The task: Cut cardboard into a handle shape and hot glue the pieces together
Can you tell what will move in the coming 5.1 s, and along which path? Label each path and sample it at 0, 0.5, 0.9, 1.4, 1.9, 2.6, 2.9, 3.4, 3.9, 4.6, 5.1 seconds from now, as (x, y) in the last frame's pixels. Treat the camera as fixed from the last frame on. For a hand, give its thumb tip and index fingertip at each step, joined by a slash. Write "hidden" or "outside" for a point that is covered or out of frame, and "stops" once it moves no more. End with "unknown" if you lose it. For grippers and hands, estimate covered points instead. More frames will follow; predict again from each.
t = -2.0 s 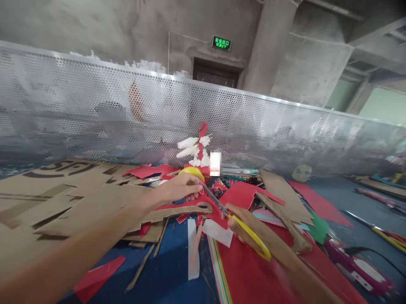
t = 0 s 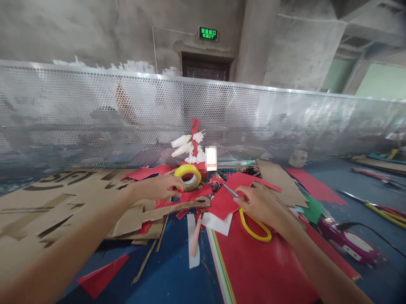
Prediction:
red paper handle cutout: (190, 195) (182, 189) (186, 191) (193, 183) (183, 202) (184, 206) (186, 204) (191, 206) (188, 208) stops
yellow tape roll: (188, 177) (188, 177) (188, 177) (188, 177) (188, 177) (188, 177) (188, 177) (188, 177) (197, 181) (197, 175) (193, 175)
cardboard handle piece: (180, 206) (180, 206) (180, 206) (180, 206) (180, 206) (184, 210) (186, 209) (192, 213) (199, 209) stops
left hand: (181, 193)/(183, 196) (190, 165)/(186, 171) (191, 172)/(190, 174) (186, 188)/(182, 191) (164, 204)/(159, 208) (164, 214)/(163, 213) (171, 210)/(171, 210) (175, 219)/(174, 216) (161, 184)/(163, 182) (175, 175)/(178, 174) (184, 157)/(188, 156)
right hand: (236, 198)/(236, 194) (203, 193)/(200, 183) (189, 180)/(190, 182) (209, 171)/(209, 172) (203, 194)/(202, 193) (202, 207)/(201, 197) (208, 202)/(204, 193) (215, 203)/(209, 198) (198, 182)/(194, 168) (204, 179)/(201, 168) (194, 177)/(194, 166)

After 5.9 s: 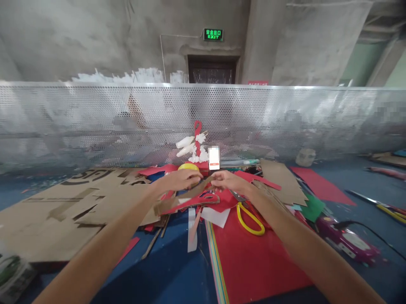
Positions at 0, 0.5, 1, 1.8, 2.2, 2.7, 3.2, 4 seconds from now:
red paper handle cutout: (192, 202) (179, 193) (198, 190) stops
cardboard handle piece: (200, 203) (200, 203) (200, 203) (196, 207) (199, 212) (199, 200) (200, 202) (200, 203)
cardboard handle piece: (193, 191) (195, 197) (195, 199) (196, 205) (198, 209) (198, 197) (199, 200) (200, 200)
left hand: (200, 179)/(203, 180) (179, 199)/(180, 201) unknown
right hand: (210, 183)/(211, 183) (223, 180)/(222, 179) (216, 190)/(217, 190) (224, 201)/(219, 199) (218, 212)/(216, 206) (217, 204)/(215, 198) (219, 207)/(217, 200) (223, 206)/(220, 201)

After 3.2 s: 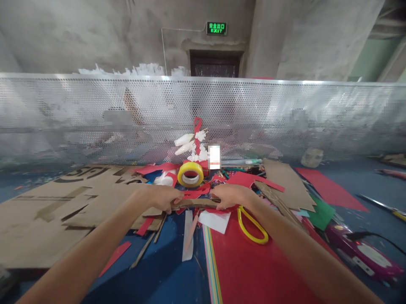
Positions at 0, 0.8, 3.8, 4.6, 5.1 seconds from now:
cardboard handle piece: (197, 205) (197, 206) (201, 214) (205, 215) (205, 214)
cardboard handle piece: (197, 202) (198, 203) (201, 211) stops
left hand: (167, 212)/(173, 205) (173, 215)/(174, 208) (178, 223)/(180, 215) stops
right hand: (218, 210)/(216, 202) (222, 210)/(220, 203) (231, 222)/(232, 214) (234, 224)/(231, 213) (236, 219)/(229, 216)

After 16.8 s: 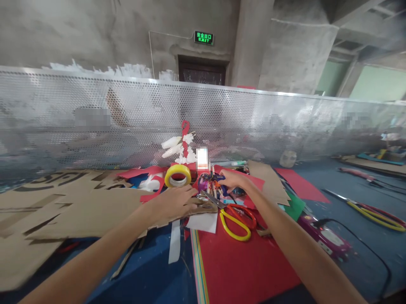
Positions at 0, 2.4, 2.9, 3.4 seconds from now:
cardboard handle piece: (197, 209) (182, 212) (192, 213) (195, 211)
cardboard handle piece: (200, 203) (176, 205) (176, 206) (195, 208)
left hand: (198, 202)/(202, 193) (221, 200)/(219, 189) (219, 202)/(218, 200) (213, 191)/(211, 192)
right hand: (217, 185)/(220, 179) (221, 181)/(223, 177) stops

